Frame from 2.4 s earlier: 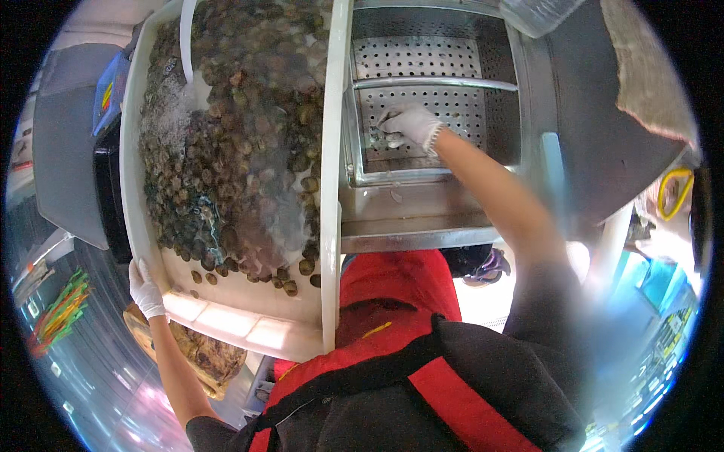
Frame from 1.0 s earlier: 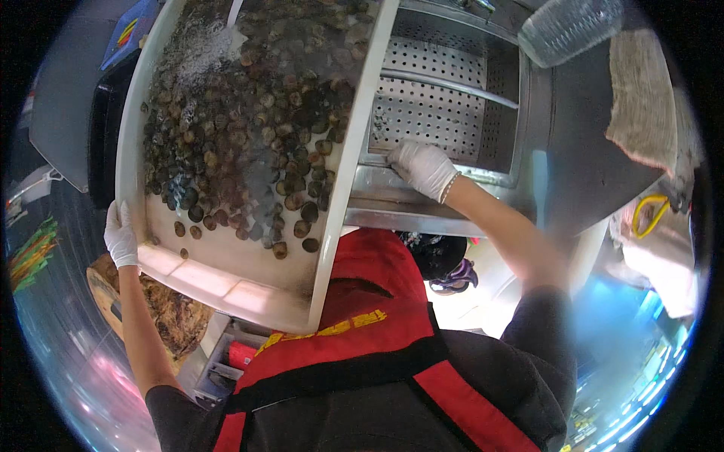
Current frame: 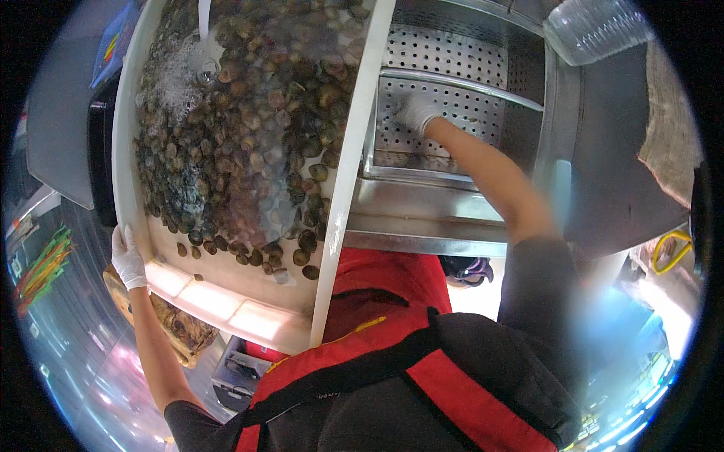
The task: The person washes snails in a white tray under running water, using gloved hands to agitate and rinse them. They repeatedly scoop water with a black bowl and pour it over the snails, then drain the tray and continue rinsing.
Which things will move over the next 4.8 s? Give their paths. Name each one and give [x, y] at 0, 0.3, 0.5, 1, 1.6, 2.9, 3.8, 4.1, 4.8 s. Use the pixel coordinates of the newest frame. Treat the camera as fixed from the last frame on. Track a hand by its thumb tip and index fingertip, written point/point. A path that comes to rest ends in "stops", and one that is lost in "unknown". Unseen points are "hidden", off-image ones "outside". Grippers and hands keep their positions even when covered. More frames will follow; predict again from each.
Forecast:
white plastic tray of snails: [240, 136] [234, 118] [233, 114] [232, 111] [249, 146] [235, 126] [233, 117] [241, 138] [248, 136]
clump of shell scraps: [402, 113] [471, 192] [480, 273] hidden hidden hidden hidden hidden hidden
small bits of shell debris: hidden hidden [406, 142] [406, 142] [400, 124] [423, 125] hidden hidden hidden
left hand: [127, 228]/[122, 223] [127, 225]/[123, 219] [127, 214]/[123, 208] [127, 213]/[124, 207] [127, 233]/[123, 229] [128, 228]/[123, 224] [128, 215]/[121, 210] [129, 226]/[122, 222] [129, 227]/[125, 223]
right hand: [402, 109]/[402, 106] [468, 175]/[467, 174] [478, 266]/[480, 265] [510, 255]/[512, 252] [405, 133]/[409, 123] [419, 117]/[417, 116] [502, 213]/[504, 208] [413, 122]/[402, 112] [418, 109]/[416, 111]

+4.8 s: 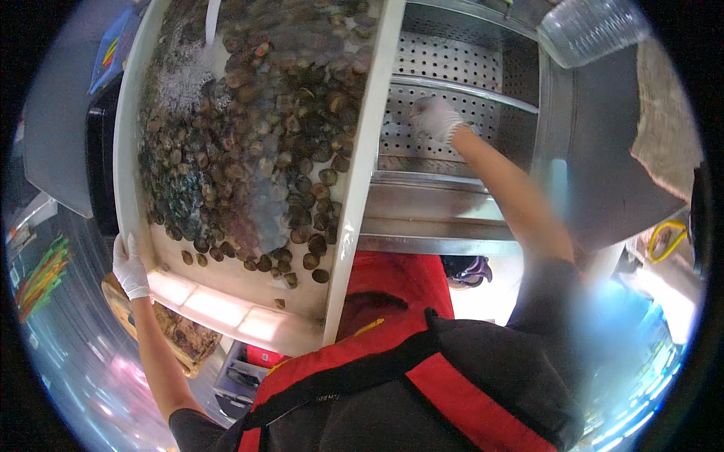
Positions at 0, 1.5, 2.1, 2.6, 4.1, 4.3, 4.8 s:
white plastic tray of snails: [249, 141] [235, 143] [222, 126] [193, 136] [246, 146] [250, 139] [242, 153]
left hand: [130, 235]/[124, 231] [130, 226]/[133, 215] [136, 238]/[134, 225] [139, 238]/[132, 225] [136, 223]/[135, 211] [131, 216]/[132, 202] [137, 223]/[136, 210]
right hand: [418, 114]/[417, 117] [451, 41]/[443, 43] outside [233, 13]/[250, 1] [479, 276]/[472, 279] [475, 265]/[480, 264] [394, 246]/[406, 222]

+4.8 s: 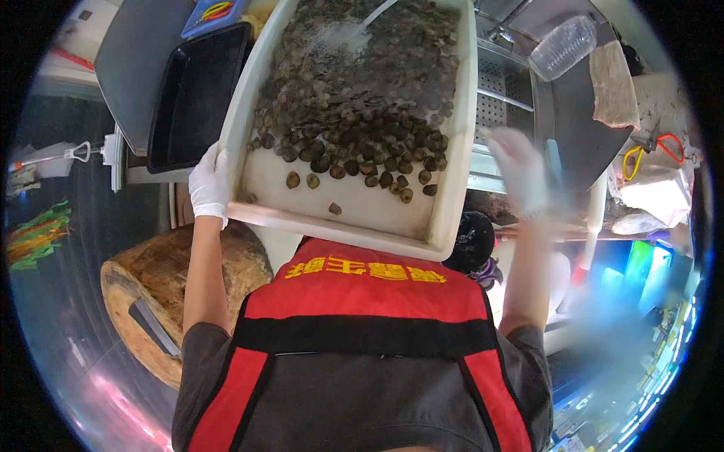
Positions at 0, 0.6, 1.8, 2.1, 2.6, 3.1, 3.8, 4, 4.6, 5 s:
white plastic tray of snails: [356, 107] [351, 112] [349, 119] [356, 112] [352, 114] [341, 110] [348, 103] [348, 106] [354, 102] [353, 100]
dark snail: [430, 190] [430, 190] [414, 196] hidden hidden hidden hidden hidden hidden hidden
right hand: [489, 145]/[490, 136] [439, 134]/[443, 124] [406, 208]/[403, 196] [500, 240]/[504, 238] [514, 206]/[516, 200] [328, 178]/[333, 173] [319, 191]/[319, 186] [327, 189]/[325, 185] [496, 253]/[503, 252] [517, 208]/[520, 203]

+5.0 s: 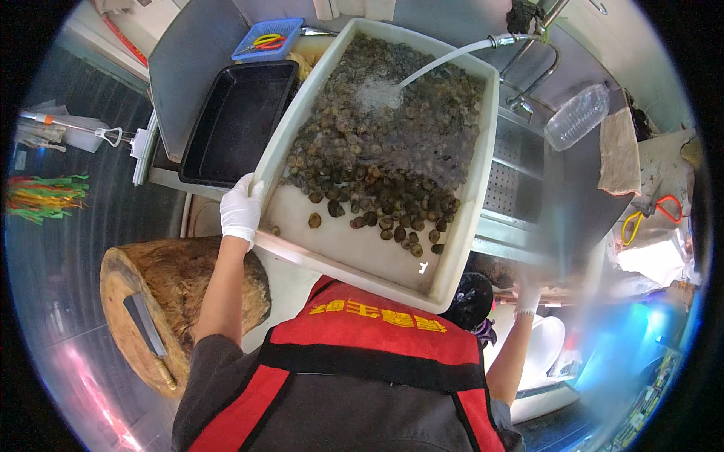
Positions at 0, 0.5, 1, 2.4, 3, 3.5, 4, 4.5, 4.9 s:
white plastic tray of snails: [382, 156] [389, 167] [384, 174] [402, 160] [392, 168] [392, 177] stops
left hand: [261, 182]/[254, 174] [279, 210]/[273, 202] [289, 221]/[281, 212] [289, 222]/[282, 215] [276, 219]/[275, 205] [269, 228]/[268, 216] [268, 232]/[266, 219] stops
right hand: [519, 274]/[522, 270] [490, 201]/[496, 198] [483, 186]/[498, 159] [481, 242]/[495, 228] [483, 249]/[487, 235] [481, 260]/[487, 242] [481, 262]/[487, 244] stops

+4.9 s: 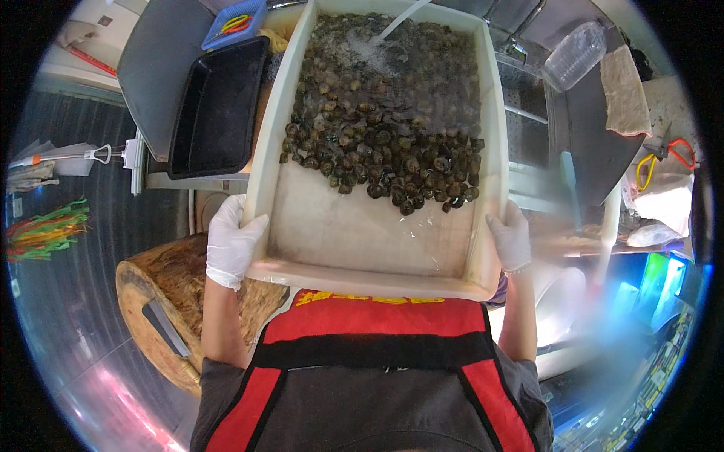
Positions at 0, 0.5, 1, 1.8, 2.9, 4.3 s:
white plastic tray of snails: [385, 136] [388, 140] [390, 147] [386, 146] [370, 134] [361, 137]
left hand: [264, 219]/[261, 203] [263, 223]/[259, 210] [265, 222]/[262, 213] [262, 213]/[262, 214] [276, 214]/[274, 215] [280, 213]/[276, 213]
right hand: [489, 216]/[492, 198] [487, 218]/[492, 202] [488, 217]/[493, 199] [490, 211]/[494, 196] [412, 111]/[415, 91] [319, 100]/[313, 90]

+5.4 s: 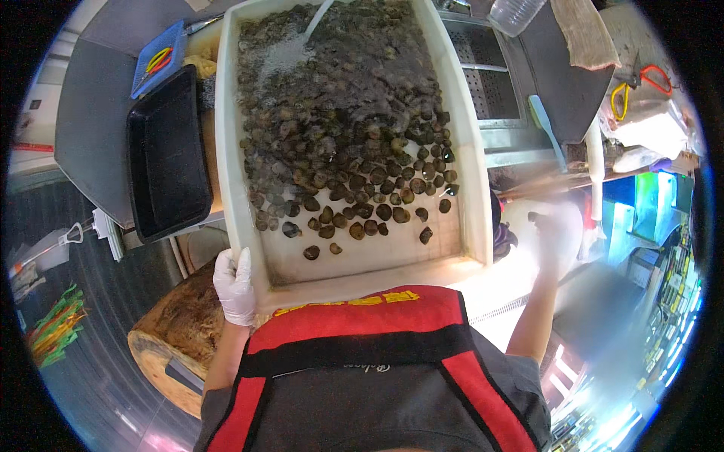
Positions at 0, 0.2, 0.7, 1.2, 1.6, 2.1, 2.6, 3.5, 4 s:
white plastic tray of snails: [348, 136] [350, 137] [342, 137] [343, 131] [347, 133] [347, 138] [348, 134] [337, 133] [326, 134]
pale shell fragment: [411, 148] [411, 148] [399, 113] [387, 78] [402, 88] hidden hidden hidden hidden
right hand: [538, 217]/[538, 214] [526, 232]/[532, 226] [426, 87]/[425, 73] [390, 86]/[389, 81] [420, 98]/[414, 84] [517, 212]/[516, 208] [504, 149]/[504, 137] [329, 101]/[325, 59] [271, 56]/[270, 34]

